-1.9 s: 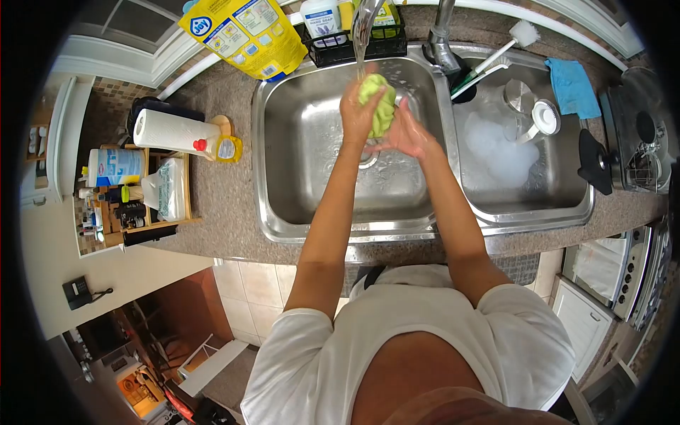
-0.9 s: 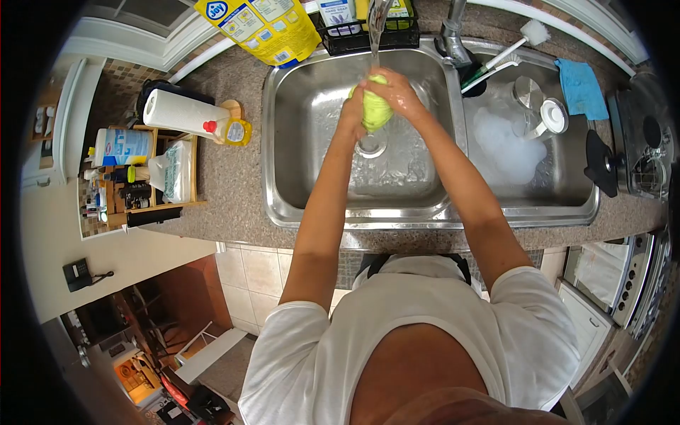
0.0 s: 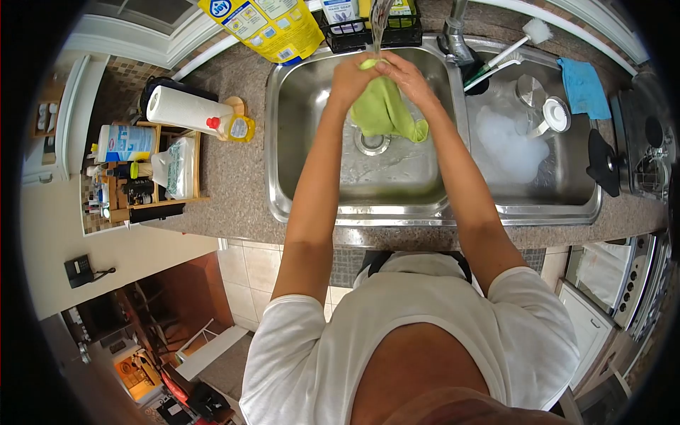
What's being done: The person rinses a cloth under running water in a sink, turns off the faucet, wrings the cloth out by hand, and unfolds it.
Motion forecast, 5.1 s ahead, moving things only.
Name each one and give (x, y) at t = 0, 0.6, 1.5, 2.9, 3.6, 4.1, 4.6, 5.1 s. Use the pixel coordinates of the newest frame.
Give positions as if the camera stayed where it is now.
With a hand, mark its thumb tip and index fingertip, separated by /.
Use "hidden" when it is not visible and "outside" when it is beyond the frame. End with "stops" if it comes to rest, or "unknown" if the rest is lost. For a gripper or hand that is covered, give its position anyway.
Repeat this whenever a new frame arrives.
lime green cloth: (384, 108) (401, 103) (383, 118) (370, 80) (393, 136) (398, 142) (406, 143) (371, 98)
left hand: (380, 68)/(377, 61) (360, 65)/(372, 68) (383, 88)/(380, 77) (321, 63)/(324, 57) (358, 123)/(333, 111) (376, 136)/(354, 123) (386, 109)/(377, 103) (351, 57)/(354, 53)
right hand: (377, 69)/(374, 64) (351, 76)/(356, 74) (365, 77)/(364, 63) (424, 53)/(423, 52) (412, 147)/(409, 142) (361, 77)/(356, 82) (362, 80)/(355, 82) (397, 102)/(397, 93)

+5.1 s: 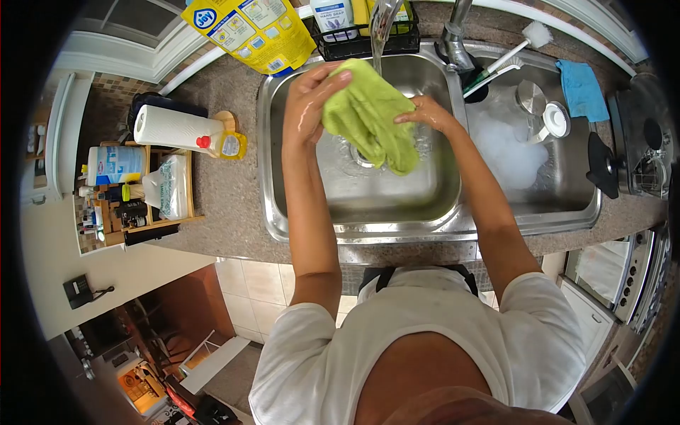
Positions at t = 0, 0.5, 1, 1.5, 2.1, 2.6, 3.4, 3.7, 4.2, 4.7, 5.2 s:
lime green cloth: (370, 114) (378, 92) (382, 112) (365, 102) (373, 93) (376, 94) (388, 121) (382, 117) (379, 106) (386, 109) (388, 107)
left hand: (349, 74)/(352, 67) (364, 86)/(374, 84) (362, 85)/(370, 90) (302, 86)/(305, 79) (378, 120)/(360, 73) (367, 87)/(359, 61) (348, 94)/(371, 94) (350, 78)/(372, 74) (387, 81)/(380, 70) (361, 57)/(376, 60) (376, 54)/(388, 51)
right hand: (396, 115)/(395, 104) (365, 83)/(367, 84) (383, 82)/(392, 83) (400, 87)/(400, 70) (377, 88)/(374, 76) (430, 105)/(425, 96) (404, 101)/(363, 99) (397, 107)/(359, 105) (365, 114)/(373, 106) (382, 100)/(366, 99) (395, 90)/(369, 93)

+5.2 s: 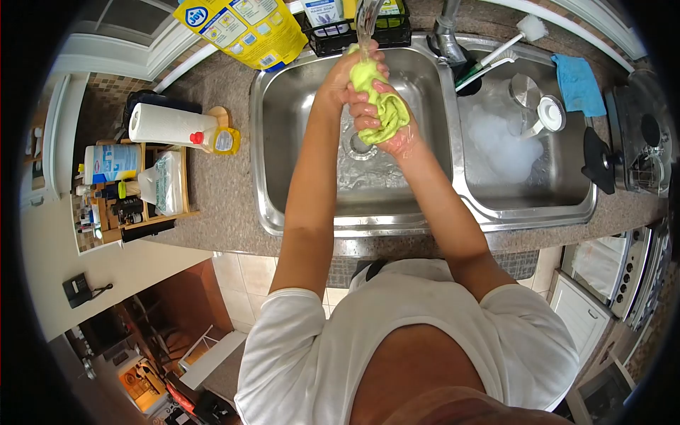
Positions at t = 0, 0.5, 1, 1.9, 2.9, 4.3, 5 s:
lime green cloth: (376, 101) (372, 105) (383, 102) hidden hidden (350, 183) (363, 208)
left hand: (364, 48)/(377, 45) (386, 58)/(389, 57) (415, 72)/(412, 66) (381, 116)/(392, 109) (391, 165)/(391, 169) (320, 148)/(332, 148) (331, 171)/(342, 169)
right hand: (382, 84)/(356, 87) (361, 94)/(360, 87) (384, 87)/(353, 97) (343, 160)/(338, 158) (328, 197)/(327, 194) (420, 108)/(443, 77) (459, 45)/(461, 50)

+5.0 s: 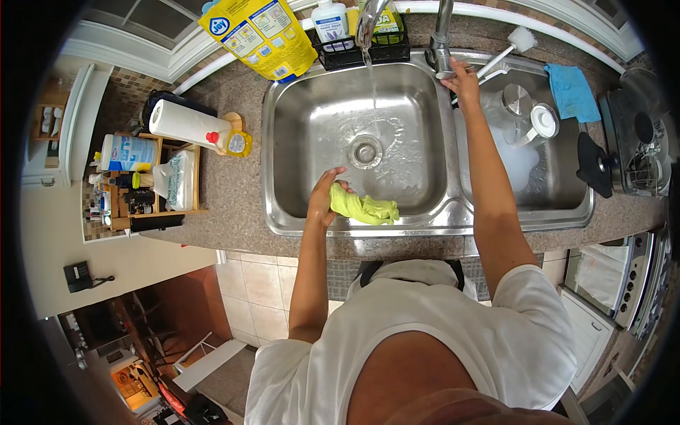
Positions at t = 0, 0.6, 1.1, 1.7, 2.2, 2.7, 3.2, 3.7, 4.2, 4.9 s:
lime green cloth: (362, 206) (366, 194) (355, 202) (359, 203) (353, 196) (351, 198) (301, 247) (357, 185) (361, 192) (333, 143)
left hand: (333, 171)/(344, 170) (340, 143)/(351, 142) (337, 152)/(346, 152) (344, 156)/(352, 155) (328, 141)/(340, 138) (334, 143)/(343, 123) (165, 166)/(167, 65) (357, 130)/(364, 130) (361, 142)/(366, 139) (281, 119)/(321, 92)
right hand: (451, 58)/(454, 62) (382, 155)/(355, 173) (453, 80)/(464, 78) (438, 64)/(449, 54) (384, 139)/(364, 145) (348, 209)/(335, 201) (351, 273)/(262, 270) (342, 182)/(347, 184) (345, 182)/(349, 184) (344, 171)/(318, 164)

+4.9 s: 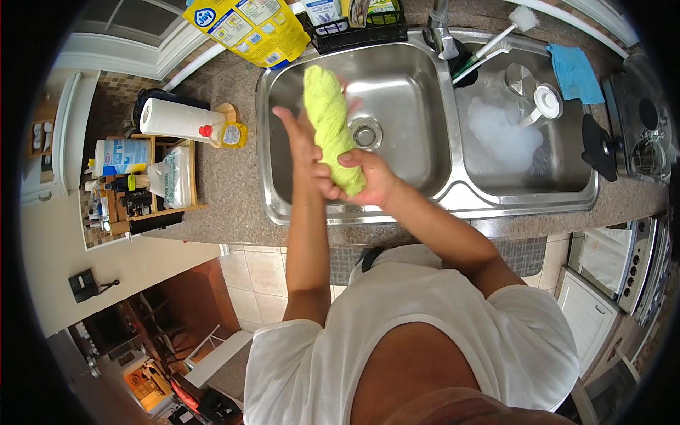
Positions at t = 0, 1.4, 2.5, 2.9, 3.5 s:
lime green cloth: (331, 130) (374, 130) (240, 335) (237, 366) (187, 346)
left hand: (274, 108)/(316, 76) (380, 142)/(366, 120) (230, 338)/(230, 328) (229, 370)/(233, 365) (186, 350)/(188, 344)
right hand: (345, 160)/(316, 153) (361, 157)/(362, 151) (251, 321)/(238, 310) (240, 366)/(233, 360) (180, 341)/(180, 341)

